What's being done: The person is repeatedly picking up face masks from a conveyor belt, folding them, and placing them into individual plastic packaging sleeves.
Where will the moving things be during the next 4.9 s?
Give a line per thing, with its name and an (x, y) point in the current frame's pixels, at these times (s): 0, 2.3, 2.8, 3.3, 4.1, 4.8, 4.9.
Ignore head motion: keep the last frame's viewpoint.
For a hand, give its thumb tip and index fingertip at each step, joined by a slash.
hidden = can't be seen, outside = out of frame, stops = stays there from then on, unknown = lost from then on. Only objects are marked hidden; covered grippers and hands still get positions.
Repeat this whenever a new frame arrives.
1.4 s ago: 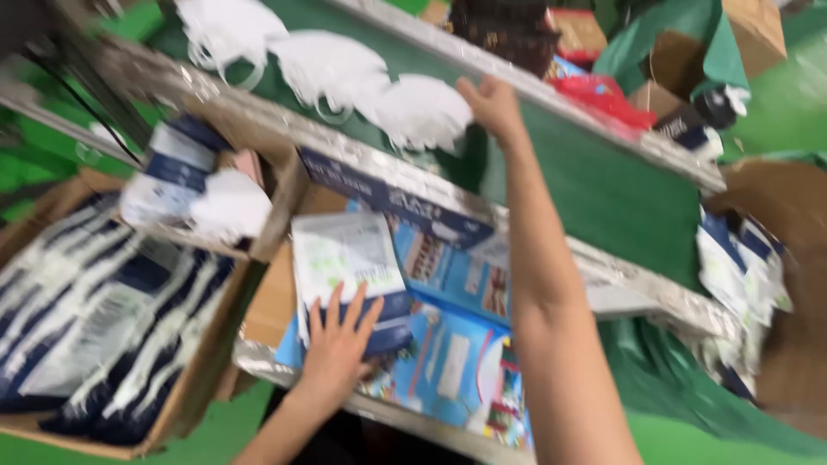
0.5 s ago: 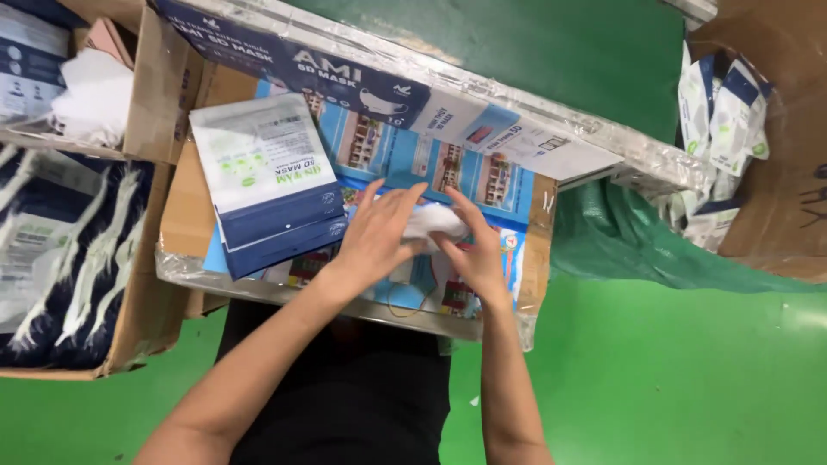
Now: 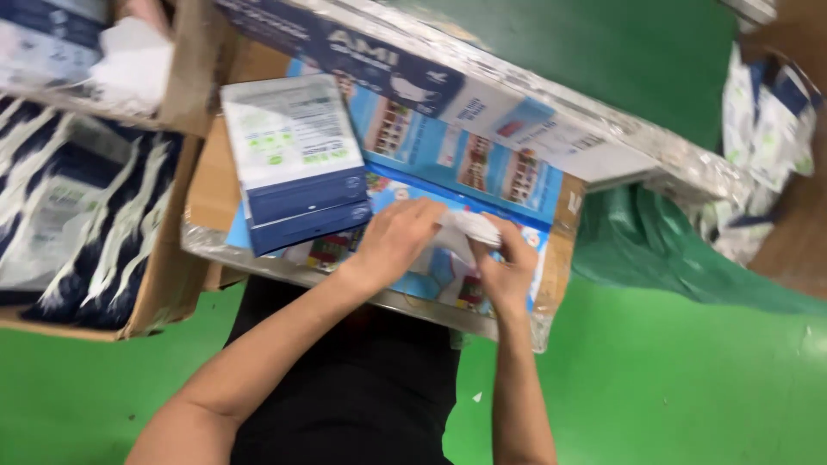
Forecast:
stack of white face masks: (465, 232) (414, 202) (428, 207) hidden hidden hidden hidden
white and navy mask pouch: (296, 149) (384, 151) (389, 160) (373, 246) (677, 200) (710, 136) (710, 136)
right hand: (460, 235)/(471, 213) (404, 244)/(411, 226) (407, 239)/(414, 224) (429, 288)/(434, 286) (653, 180)/(716, 165) outside outside

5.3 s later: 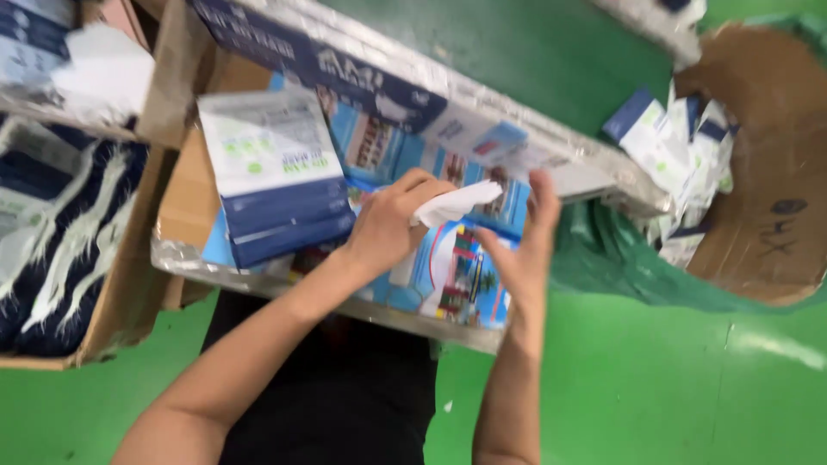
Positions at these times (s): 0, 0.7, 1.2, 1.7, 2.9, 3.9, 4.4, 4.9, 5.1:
stack of white face masks: (455, 204) (448, 248) (442, 220) (304, 189) (442, 198) hidden hidden hidden hidden
stack of white face masks: outside outside outside outside outside outside outside outside (433, 71)
white and navy mask pouch: (274, 161) (274, 161) (267, 165) (254, 165) (366, 154) (407, 269) (691, 130) stops
left hand: (435, 212)/(449, 174) (420, 248)/(438, 189) (295, 220)/(296, 207) (294, 205)/(297, 189) (413, 289)/(414, 272) (394, 246)/(388, 241) (353, 236)/(352, 197) (383, 184)/(360, 103) (413, 161)/(420, 85)
right hand: (475, 229)/(523, 169) (429, 261)/(457, 213) (443, 223)/(452, 212) (313, 189)/(326, 166) (419, 219)/(426, 199) (445, 242)/(479, 193) outside outside (451, 96)/(460, 50)

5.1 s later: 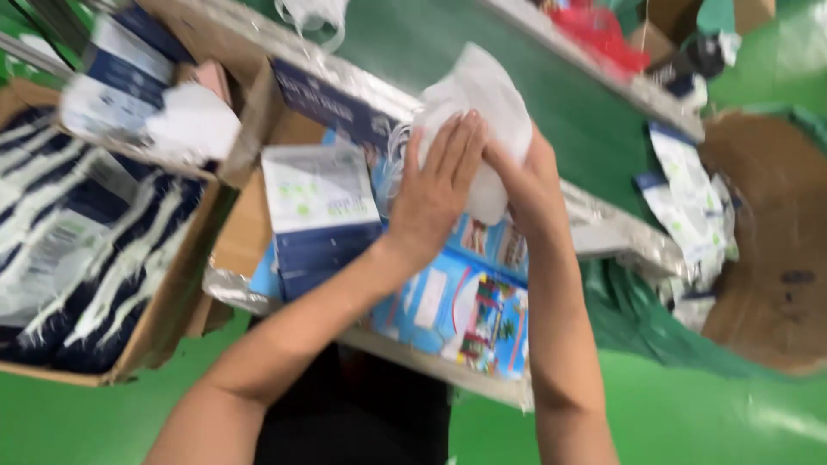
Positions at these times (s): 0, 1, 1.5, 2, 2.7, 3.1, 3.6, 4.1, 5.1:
stack of white face masks: (476, 123) (476, 297) (476, 263) (383, 219) (435, 260) (490, 245) hidden hidden hidden
stack of white face masks: (314, 13) (314, 13) (314, 13) (314, 13) (314, 13) (314, 13) (314, 13) (314, 13) (488, 118)
white and navy mask pouch: (320, 204) (320, 204) (320, 204) (312, 198) (357, 197) (426, 205) (439, 276) (477, 300) (690, 239)
left hand: (454, 192)/(469, 132) (459, 314)/(480, 242) (368, 257)/(370, 244) (346, 236)/(351, 218) (392, 248)/(387, 233) (461, 342)/(469, 305) (439, 263)/(441, 252) (467, 274)/(460, 268) (470, 231)/(472, 155)
right hand: (487, 143)/(496, 108) (453, 307)/(499, 262) (465, 271)/(469, 259) (376, 228)/(387, 210) (422, 262)/(431, 243) (481, 259)/(492, 241) (484, 300)/(482, 283) (532, 288)/(564, 263) (469, 146)/(485, 105)

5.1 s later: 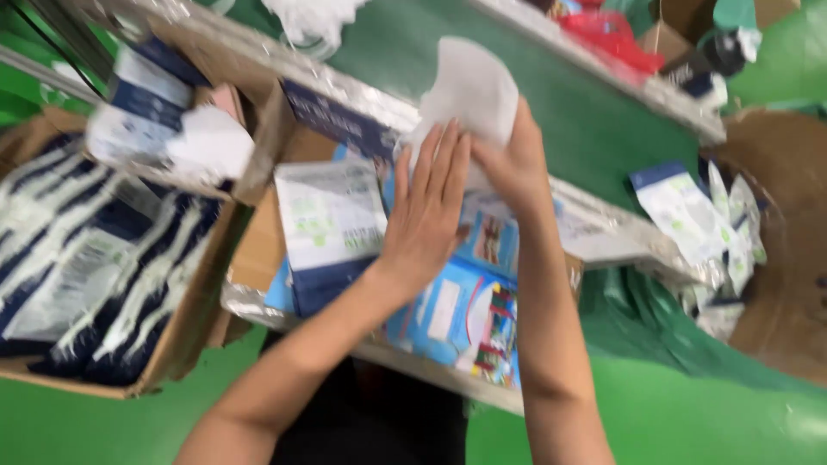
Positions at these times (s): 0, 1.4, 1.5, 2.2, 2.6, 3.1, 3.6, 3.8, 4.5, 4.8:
stack of white face masks: (468, 103) (437, 257) (393, 253) (463, 270) (430, 286) (484, 261) hidden hidden hidden hidden
stack of white face masks: (314, 17) (314, 17) (314, 17) (314, 17) (314, 17) (314, 17) (314, 17) (314, 17) (314, 17) (390, 43)
white and navy mask pouch: (332, 230) (327, 217) (318, 210) (399, 206) (371, 201) (404, 223) (402, 296) (420, 282) (584, 221) (660, 193)
left hand: (464, 216)/(461, 142) (337, 269)/(340, 261) (344, 264)/(350, 257) (414, 272)/(410, 267) (397, 260)/(396, 245) (431, 305)/(436, 286) (458, 309)/(459, 291) (415, 267)/(415, 255) (395, 289)/(390, 246) (382, 302)/(380, 254)
right hand: (465, 136)/(480, 95) (439, 261)/(450, 238) (402, 263)/(412, 236) (433, 258)/(453, 249) (433, 264)/(441, 245) (459, 264)/(474, 241) (450, 313)/(448, 304) (488, 287)/(492, 268) (595, 162)/(608, 145) (405, 22)/(441, 7)

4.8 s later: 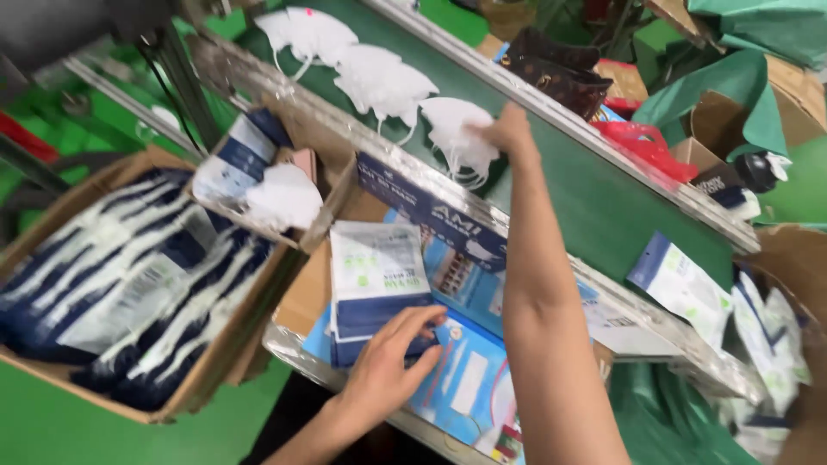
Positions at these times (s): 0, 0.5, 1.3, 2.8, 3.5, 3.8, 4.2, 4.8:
stack of white face masks: (459, 130) (541, 257) (521, 381) (522, 354) (521, 353) hidden hidden hidden
white and navy mask pouch: (379, 278) (379, 278) (379, 278) (471, 293) (473, 328) (478, 353) (493, 377) (709, 284)
left hand: (437, 347)/(441, 303) (513, 312)/(529, 264) (491, 373)/(513, 341) (456, 333)/(447, 311) (503, 335)/(512, 294) (519, 365)/(526, 350) (498, 358)/(495, 351) (456, 340)/(460, 321)
right hand: (471, 115)/(501, 106) (533, 297)/(557, 255) (522, 384)/(530, 367) (503, 333)/(514, 318) (528, 364)/(529, 349) (527, 374)/(525, 371) (551, 365)/(580, 327) (543, 143)/(557, 137)

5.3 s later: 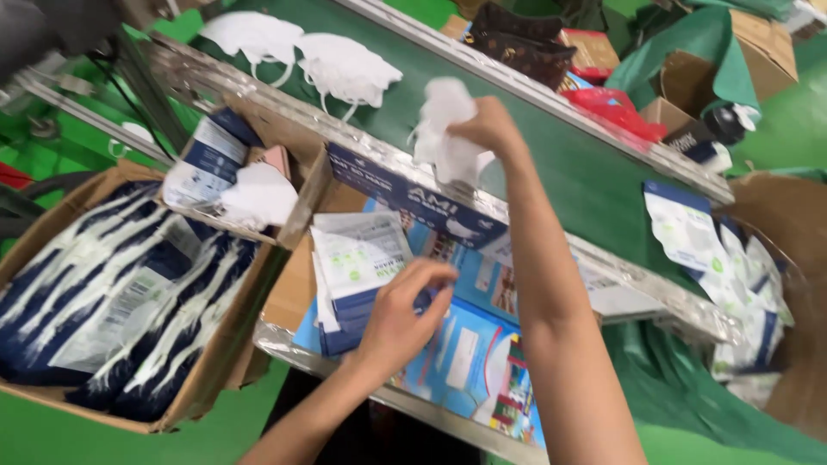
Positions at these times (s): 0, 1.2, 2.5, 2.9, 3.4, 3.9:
stack of white face masks: (448, 132) (488, 332) (400, 283) (454, 301) (446, 317) (486, 355)
white and navy mask pouch: (366, 267) (366, 267) (340, 253) (392, 248) (394, 244) (438, 320)
left hand: (446, 292)/(448, 275) (470, 344)/(478, 292) (377, 288)/(376, 278) (420, 306)/(418, 298) (410, 301)/(405, 282) (427, 349)/(430, 318)
right hand: (453, 131)/(463, 121) (477, 345)/(507, 305) (405, 279)/(410, 266) (433, 299)/(441, 296) (437, 323)/(440, 308) (463, 354)/(465, 334)

